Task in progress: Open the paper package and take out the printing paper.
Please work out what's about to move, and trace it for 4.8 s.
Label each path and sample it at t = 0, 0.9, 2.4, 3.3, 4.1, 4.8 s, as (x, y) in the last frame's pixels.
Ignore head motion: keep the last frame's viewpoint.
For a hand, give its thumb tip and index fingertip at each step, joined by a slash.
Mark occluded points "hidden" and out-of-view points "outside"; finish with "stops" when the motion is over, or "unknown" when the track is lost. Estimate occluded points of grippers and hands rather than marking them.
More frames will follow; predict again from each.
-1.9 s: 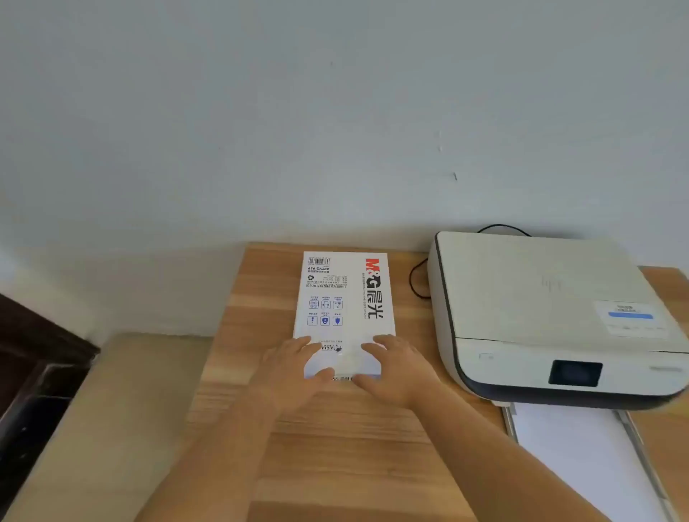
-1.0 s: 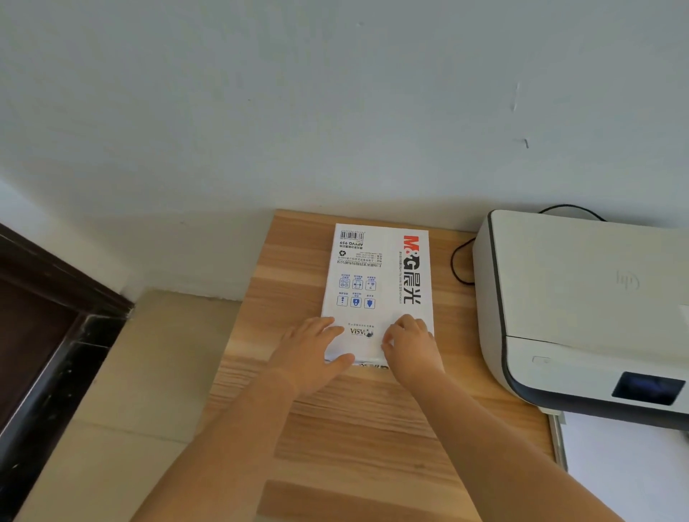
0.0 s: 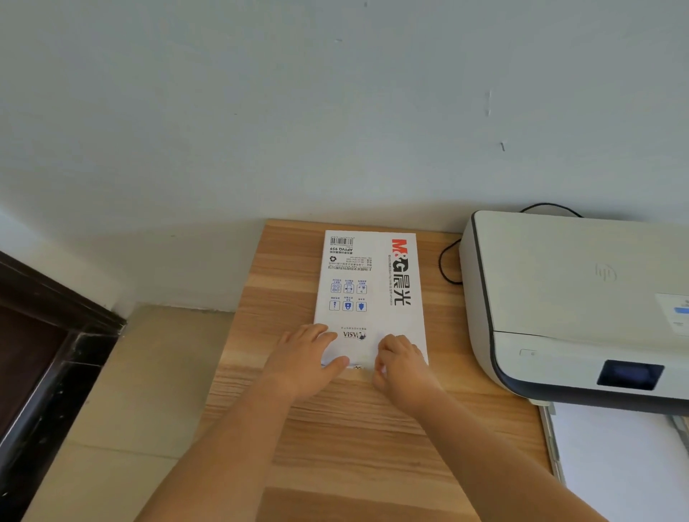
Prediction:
left hand: (345, 354)/(336, 328) (341, 375)/(331, 344) (362, 371)/(355, 332) (373, 372)/(376, 328) (370, 367)/(369, 334) (368, 363)/(363, 329)
right hand: (376, 367)/(380, 367) (381, 433)/(381, 422) (414, 383)/(428, 343) (422, 385)/(437, 351) (415, 381)/(430, 348) (400, 369)/(418, 328)

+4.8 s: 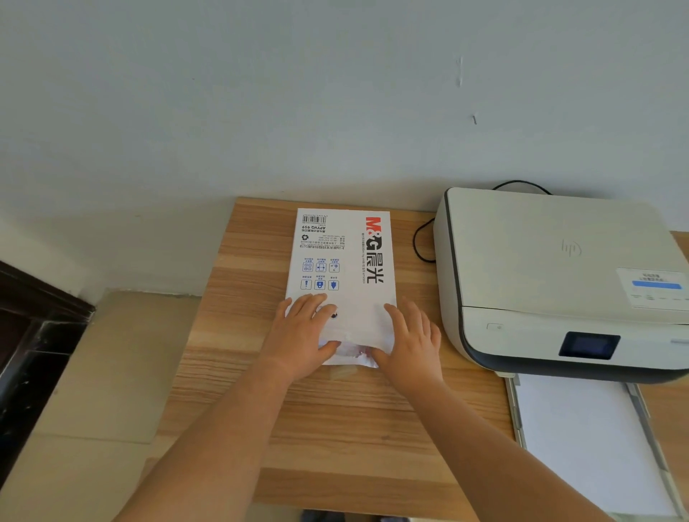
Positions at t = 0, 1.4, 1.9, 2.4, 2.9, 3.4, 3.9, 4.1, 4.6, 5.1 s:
left hand: (338, 341)/(334, 307) (310, 375)/(319, 355) (317, 342)/(325, 330) (301, 368)/(316, 353) (307, 366)/(321, 355) (306, 373)/(319, 359) (311, 359)/(323, 349) (311, 365)/(323, 357) (307, 369)/(321, 355) (311, 364)/(326, 349)
right hand: (370, 346)/(389, 305) (360, 324)/(378, 290) (360, 324)/(378, 291) (360, 323)/(377, 290) (358, 328)/(373, 294) (358, 329)/(373, 296) (358, 329)/(371, 296) (358, 332)/(371, 299) (363, 352)/(366, 336) (376, 356)/(367, 329)

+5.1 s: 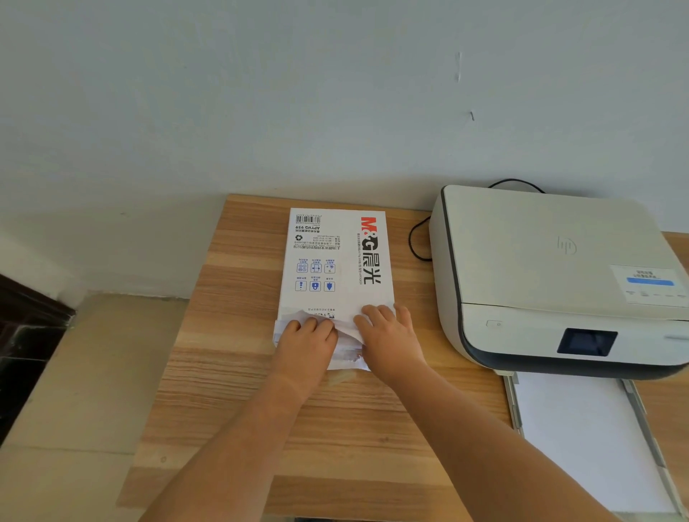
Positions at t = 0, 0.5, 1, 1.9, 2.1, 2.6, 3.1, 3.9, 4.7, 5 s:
stack of white printing paper: hidden hidden hidden (353, 371) (353, 377) (352, 384) (349, 401) (350, 417) (348, 433) (350, 437)
left hand: (306, 364)/(322, 349) (309, 368)/(322, 352) (309, 371)/(324, 356) (310, 391)/(330, 382) (311, 400)/(330, 388) (333, 404)/(322, 386) (305, 388)/(285, 380) (308, 399)/(298, 369) (311, 398)/(292, 359) (308, 419)/(297, 378)
right hand: (373, 356)/(364, 328) (369, 357)/(362, 317) (367, 365)/(377, 313) (382, 317)/(388, 305) (405, 341)/(412, 336) (403, 377)/(398, 374) (408, 407)/(402, 405) (403, 398)/(406, 379) (404, 396)/(406, 368) (408, 405)/(402, 383)

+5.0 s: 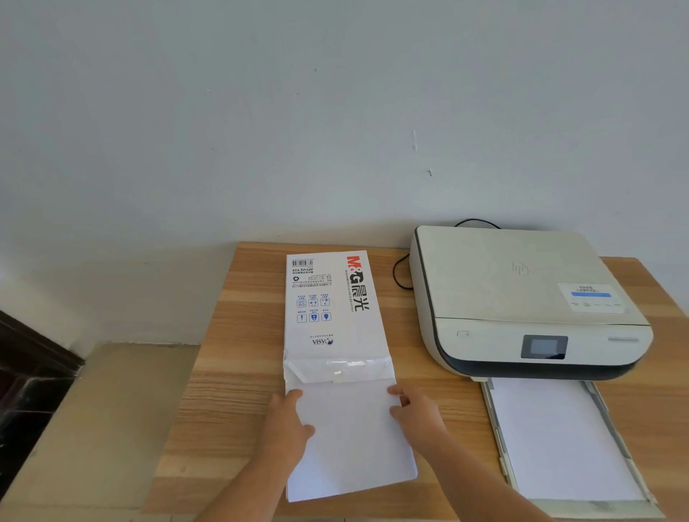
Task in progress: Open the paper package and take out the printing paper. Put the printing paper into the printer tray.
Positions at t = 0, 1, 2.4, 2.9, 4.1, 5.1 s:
stack of white printing paper: (347, 438) (350, 469) (434, 481) (599, 479) (631, 434) (632, 488)
left hand: (310, 423)/(299, 389) (312, 489)/(293, 440) (381, 505)/(358, 433) (548, 502)/(509, 433) (590, 450)/(551, 394) (599, 509)/(560, 453)
right hand: (396, 407)/(390, 390) (407, 471)/(397, 437) (519, 502)/(508, 444) outside/(669, 442) outside outside/(676, 463)

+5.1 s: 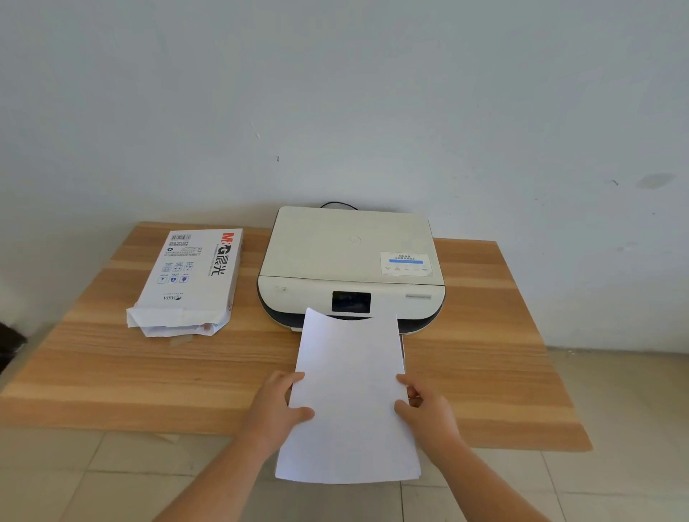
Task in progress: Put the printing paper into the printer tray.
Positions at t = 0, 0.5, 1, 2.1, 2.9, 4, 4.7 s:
stack of white printing paper: (350, 395) (352, 410) (354, 416) (354, 395) (352, 376) stops
left hand: (314, 407)/(303, 370) (318, 423)/(308, 385) (322, 430)/(308, 393) (318, 395)/(308, 373) (304, 374)/(309, 347) (317, 382)/(325, 363) (322, 408)/(332, 372)
right hand: (399, 404)/(396, 379) (402, 420)/(398, 396) (405, 428)/(401, 404) (404, 404)/(400, 382) (395, 370)/(394, 355) (380, 386)/(376, 361) (383, 410)/(372, 374)

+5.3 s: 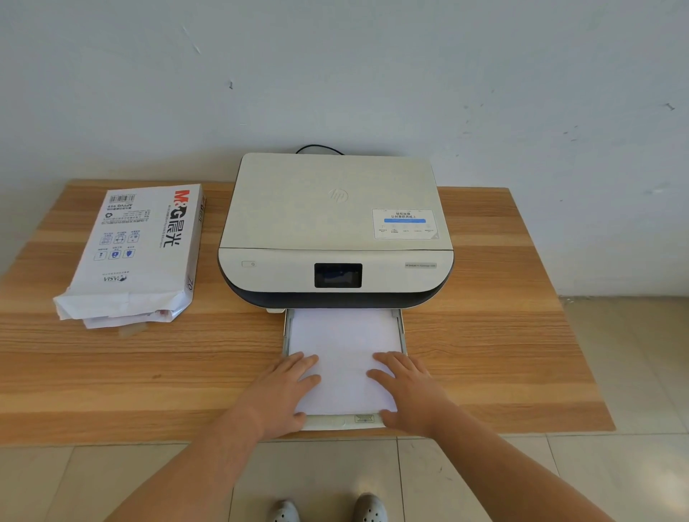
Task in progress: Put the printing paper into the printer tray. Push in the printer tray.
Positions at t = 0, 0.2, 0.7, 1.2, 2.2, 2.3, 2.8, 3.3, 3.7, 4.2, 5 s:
left hand: (309, 407)/(322, 368) (315, 406)/(327, 365) (314, 401)/(325, 360) (313, 402)/(325, 359) (315, 397)/(322, 351) (315, 380)/(314, 340) (291, 340)/(288, 347) (286, 343)/(284, 352) stops
right hand: (381, 408)/(368, 366) (378, 406)/(365, 364) (380, 402)/(369, 359) (385, 405)/(371, 359) (377, 390)/(371, 345) (377, 370)/(381, 333) (404, 350)/(403, 341) (405, 356)/(403, 354) (405, 350)/(402, 348) (408, 349)/(403, 353) (404, 349)/(403, 354)

